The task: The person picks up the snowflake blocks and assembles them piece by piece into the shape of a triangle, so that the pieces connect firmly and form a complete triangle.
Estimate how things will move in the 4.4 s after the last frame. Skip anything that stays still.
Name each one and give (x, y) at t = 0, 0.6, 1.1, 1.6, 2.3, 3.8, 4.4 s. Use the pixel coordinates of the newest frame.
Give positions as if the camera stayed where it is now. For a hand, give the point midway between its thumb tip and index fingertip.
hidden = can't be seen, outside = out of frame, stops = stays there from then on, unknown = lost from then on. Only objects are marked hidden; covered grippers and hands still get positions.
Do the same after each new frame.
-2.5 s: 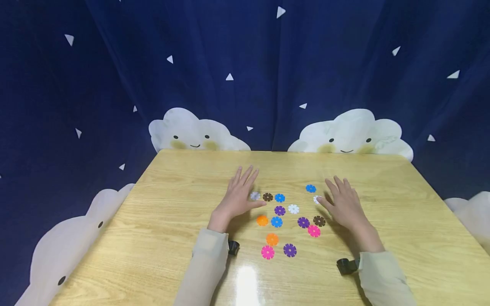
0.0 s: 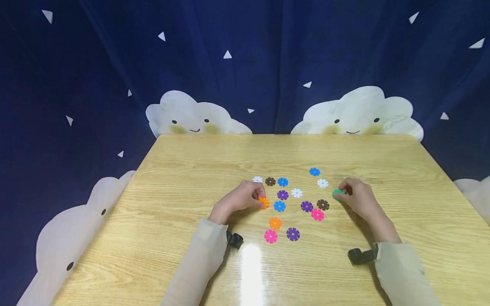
orange snowflake block: (264, 203) (264, 195) (264, 185) (271, 184) (280, 185) stops
green snowflake block: (338, 193) (337, 191) (328, 185) (313, 185) (298, 187) (292, 190) (293, 187)
left hand: (266, 203) (265, 194) (264, 184) (271, 184) (279, 186) stops
right hand: (338, 193) (340, 186) (332, 180) (318, 180) (304, 184) (296, 186) (297, 183)

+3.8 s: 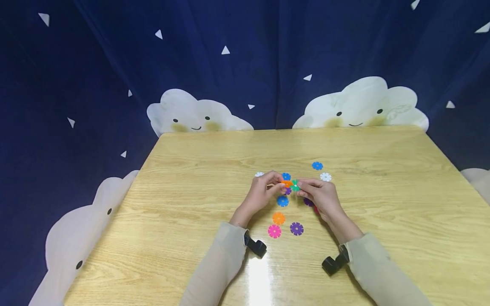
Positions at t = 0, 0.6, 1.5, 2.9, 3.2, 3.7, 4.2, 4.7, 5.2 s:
orange snowflake block: (287, 184) (286, 182) (280, 184) (275, 182) stops
green snowflake block: (295, 185) (295, 182) (290, 184) (285, 182) stops
purple snowflake block: (309, 201) (309, 201) hidden (308, 197) (304, 190) (299, 183) (296, 184) stops
right hand: (299, 181) (299, 179) (295, 185) (310, 197) (307, 187) (305, 183) (302, 183) stops

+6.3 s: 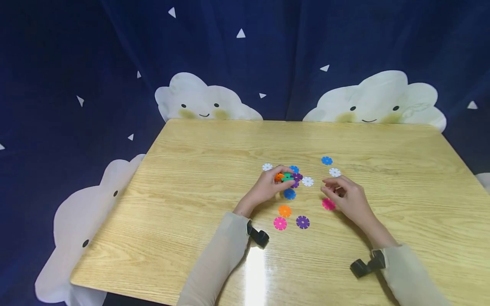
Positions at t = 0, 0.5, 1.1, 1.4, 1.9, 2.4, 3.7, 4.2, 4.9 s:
pink snowflake block: (328, 204) (328, 202) (326, 194) (322, 187) (313, 183) (311, 184) (309, 184) stops
right hand: (325, 187) (328, 203) (328, 191) (327, 185) (317, 180) (315, 181) (314, 183) (313, 182) (322, 178)

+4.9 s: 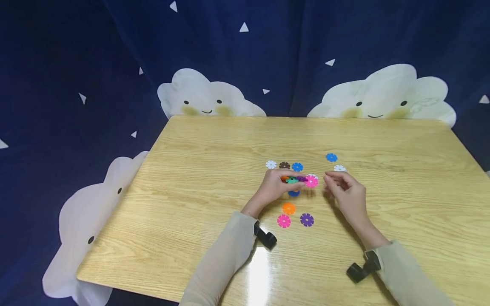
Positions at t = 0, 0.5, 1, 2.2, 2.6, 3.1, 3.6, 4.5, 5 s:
orange snowflake block: (284, 178) (283, 178) (283, 178) (284, 178) (283, 178) (284, 178) (282, 178) (283, 160) (287, 148)
green snowflake block: (292, 181) (290, 180) (290, 180) (291, 181) (291, 180) (291, 180) (290, 180) (291, 166) (291, 158)
purple snowflake block: (302, 178) (299, 178) (299, 179) (300, 179) (301, 178) (301, 179) (300, 178) (298, 171) (297, 165)
pink snowflake block: (312, 181) (309, 181) (309, 181) (310, 182) (310, 181) (311, 183) (309, 182) (304, 178) (300, 173)
brown snowflake block: hidden (339, 190) (342, 189) (320, 182) (320, 182) (320, 183) (318, 182) (313, 182) (306, 178)
right hand: (327, 175) (340, 185) (343, 188) (325, 182) (325, 183) (325, 183) (324, 182) (319, 185) (311, 182)

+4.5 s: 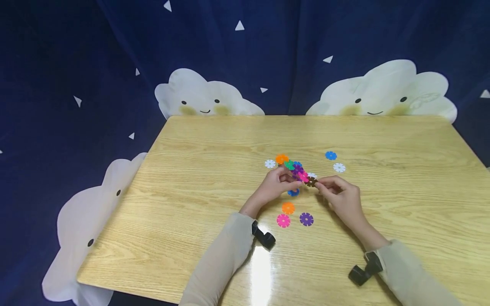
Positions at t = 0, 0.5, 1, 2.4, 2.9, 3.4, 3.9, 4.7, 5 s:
orange snowflake block: (282, 159) (285, 147) (288, 149) (293, 153) (297, 156) (303, 162) (297, 157) (309, 152) (289, 141)
green snowflake block: (289, 165) (290, 158) (292, 158) (295, 163) (298, 165) (298, 165) (299, 166) (305, 161) (289, 151)
purple snowflake block: (297, 170) (295, 164) (296, 165) (296, 168) (299, 169) (301, 173) (299, 169) (302, 167) (290, 157)
pink snowflake block: (303, 177) (298, 173) (298, 174) (298, 174) (299, 177) (301, 180) (299, 178) (299, 173) (290, 167)
brown snowflake block: (312, 181) (305, 177) (304, 178) (302, 179) (303, 181) (303, 180) (303, 179) (297, 178) (292, 170)
white snowflake block: (339, 167) (339, 167) (339, 167) (312, 178) (309, 181) (308, 183) (309, 179) (306, 178) (300, 171)
right hand: (317, 184) (310, 182) (338, 166) (317, 175) (314, 178) (311, 179) (314, 176) (311, 183) (318, 172)

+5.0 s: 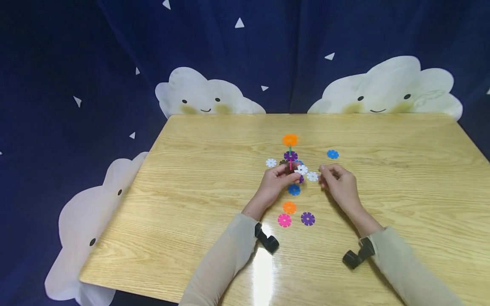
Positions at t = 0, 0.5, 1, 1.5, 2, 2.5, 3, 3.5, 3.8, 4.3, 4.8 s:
orange snowflake block: (289, 140) (285, 140) (285, 139) (288, 141) (293, 141) (291, 141) (287, 142) (281, 140) (281, 141) (281, 147) (284, 149)
green snowflake block: (290, 150) (287, 150) (286, 149) (289, 150) (292, 150) (290, 150) (286, 151) (282, 150) (282, 151) (281, 156) (284, 159)
purple snowflake block: (291, 156) (287, 156) (287, 156) (289, 157) (292, 158) (290, 157) (287, 159) (282, 158) (282, 159) (282, 162) (284, 164)
brown snowflake block: (292, 169) (290, 168) (289, 168) (291, 170) (293, 171) (291, 172) (286, 174) (282, 174) (282, 174) (283, 177) (285, 178)
white snowflake block: (301, 170) (300, 168) (298, 169) (300, 172) (301, 174) (300, 173) (296, 174) (293, 173) (293, 174) stops
purple snowflake block: (308, 218) (308, 218) (308, 218) (308, 218) (308, 218) (308, 218) (308, 218) (308, 218) (308, 219) (319, 186) (319, 181)
right hand: (319, 171) (315, 177) (319, 168) (317, 170) (315, 173) (313, 173) (313, 172) (307, 207) (306, 218) (320, 182) (322, 177)

